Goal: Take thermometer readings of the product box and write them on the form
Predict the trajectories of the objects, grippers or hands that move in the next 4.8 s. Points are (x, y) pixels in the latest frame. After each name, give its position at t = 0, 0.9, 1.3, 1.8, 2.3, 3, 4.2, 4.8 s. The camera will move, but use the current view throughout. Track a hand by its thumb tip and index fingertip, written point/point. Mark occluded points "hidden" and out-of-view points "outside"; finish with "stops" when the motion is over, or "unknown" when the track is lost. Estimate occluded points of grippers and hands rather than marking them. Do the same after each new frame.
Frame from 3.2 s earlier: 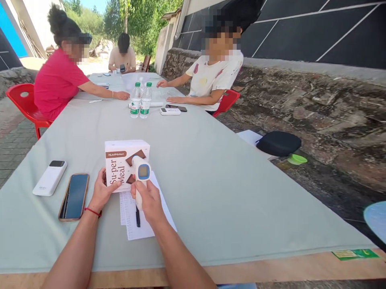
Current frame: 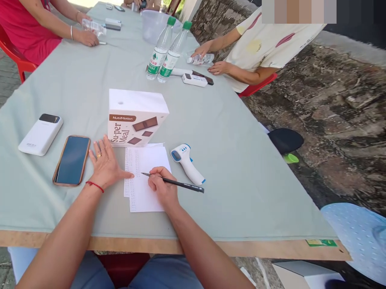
black pen: (173, 182) (164, 183) (164, 183) (164, 183) (165, 183) (166, 181) (167, 184) (168, 184)
right hand: (151, 176)/(151, 177) (146, 181)/(148, 185) (145, 180)/(148, 184) (145, 181)/(147, 185) (146, 180)/(149, 184) stops

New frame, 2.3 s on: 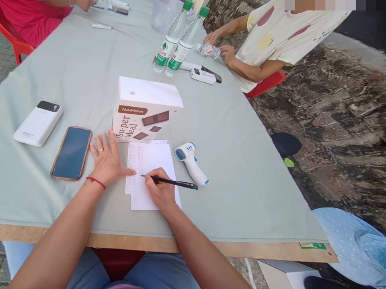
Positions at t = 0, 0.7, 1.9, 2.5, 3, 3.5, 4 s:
white Super Meal product box: (146, 111) (146, 111) (146, 111) (146, 111) (146, 111) (127, 111) (132, 135)
white and blue infrared thermometer: (191, 163) (191, 163) (191, 163) (191, 163) (191, 163) (188, 152) (213, 175)
black pen: (170, 181) (170, 179) (170, 182) (172, 182) (159, 180) (151, 182) (151, 182)
left hand: (133, 173)/(109, 130) (133, 173)/(110, 130) (134, 174)/(109, 129) (134, 174)/(109, 130) (125, 137)/(94, 110) (116, 134)/(101, 120) (116, 144)/(114, 135)
right hand: (147, 177)/(150, 181) (148, 177)/(150, 181) (148, 177)/(150, 181) (150, 176)/(152, 181) (156, 169)/(148, 158) (174, 162)/(179, 150) (175, 172)/(177, 162)

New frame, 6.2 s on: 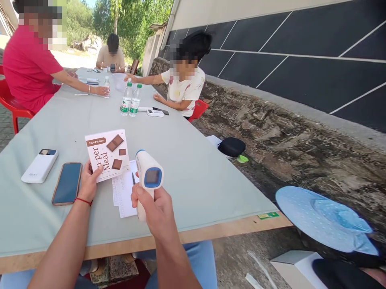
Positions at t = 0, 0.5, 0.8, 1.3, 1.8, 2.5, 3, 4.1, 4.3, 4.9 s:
white Super Meal product box: (108, 155) (102, 152) (108, 149) (116, 145) stops
white and blue infrared thermometer: (148, 178) (154, 173) (161, 177) stops
black pen: (133, 179) (133, 179) (136, 192) (141, 183) (144, 193) (143, 186) (141, 188) (142, 189) stops
right hand: (137, 186)/(135, 191) (154, 177)/(157, 173) (137, 186)/(136, 182) (143, 182)/(142, 174) (134, 192)/(131, 188) (133, 192)/(134, 191) (132, 193)/(133, 195) stops

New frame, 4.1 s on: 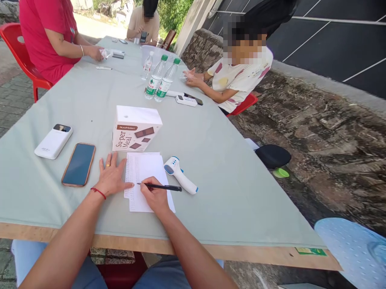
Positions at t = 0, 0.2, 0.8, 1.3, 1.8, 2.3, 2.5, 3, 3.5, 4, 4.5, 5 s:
white and blue infrared thermometer: (180, 175) (180, 175) (180, 175) (180, 175) (180, 175) (180, 175) (180, 175) (180, 175) (180, 175) (180, 175) (176, 170) (171, 167)
black pen: (160, 186) (160, 186) (160, 187) (160, 187) (160, 187) (162, 187) (162, 186) (163, 186) (162, 186) (165, 193) (153, 191) (153, 191)
right hand: (142, 185)/(143, 187) (142, 185)/(143, 187) (142, 185)/(143, 188) (143, 186)/(143, 188) (143, 186)/(144, 188) (145, 186)/(145, 188) (145, 185)/(145, 188) (146, 185)/(147, 187) (146, 185)/(146, 187) (156, 179)/(151, 175) (172, 176)/(169, 161) (170, 174)/(170, 168)

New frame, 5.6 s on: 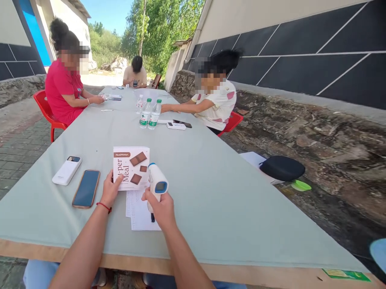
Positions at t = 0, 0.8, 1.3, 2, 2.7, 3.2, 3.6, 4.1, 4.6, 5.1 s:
white Super Meal product box: (131, 168) (130, 169) (130, 169) (131, 164) (132, 160) stops
white and blue infrared thermometer: (156, 183) (142, 176) (140, 179) (178, 190) (183, 196) stops
black pen: (153, 216) (153, 216) (153, 216) (153, 216) (153, 206) (159, 213) (160, 208) stops
right hand: (145, 191)/(146, 195) (136, 179)/(137, 178) (133, 184)/(134, 188) (180, 198)/(180, 191) (156, 204)/(153, 196) (157, 204)/(148, 203) (146, 209)/(147, 209) stops

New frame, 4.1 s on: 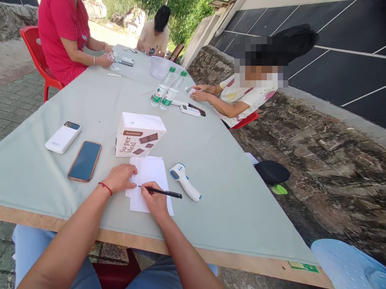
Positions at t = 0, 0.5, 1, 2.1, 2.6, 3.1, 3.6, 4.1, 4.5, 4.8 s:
white Super Meal product box: (139, 135) (139, 135) (139, 135) (139, 135) (139, 135) (139, 135) (137, 134) (131, 138) (139, 142) (139, 145)
white and blue infrared thermometer: (185, 181) (185, 181) (185, 181) (185, 181) (185, 181) (185, 181) (177, 173) (167, 173) (148, 177) (147, 179)
black pen: (160, 191) (160, 191) (161, 191) (162, 192) (164, 191) (161, 194) (146, 186) (146, 186) hidden hidden
left hand: (133, 184)/(135, 176) (132, 185)/(135, 176) (133, 185)/(135, 176) (133, 184)/(135, 176) (133, 184)/(135, 176) (125, 164)/(122, 166) (130, 153)/(113, 133) (119, 145)/(118, 143) (125, 150)/(123, 145) (126, 151)/(123, 146)
right hand: (142, 187)/(142, 189) (142, 187)/(142, 189) (143, 187)/(143, 189) (144, 188)/(144, 190) (146, 188)/(145, 189) (158, 183)/(154, 177) (174, 180)/(178, 170) (160, 177)/(149, 179) (139, 176)/(137, 186) (137, 177)/(134, 184)

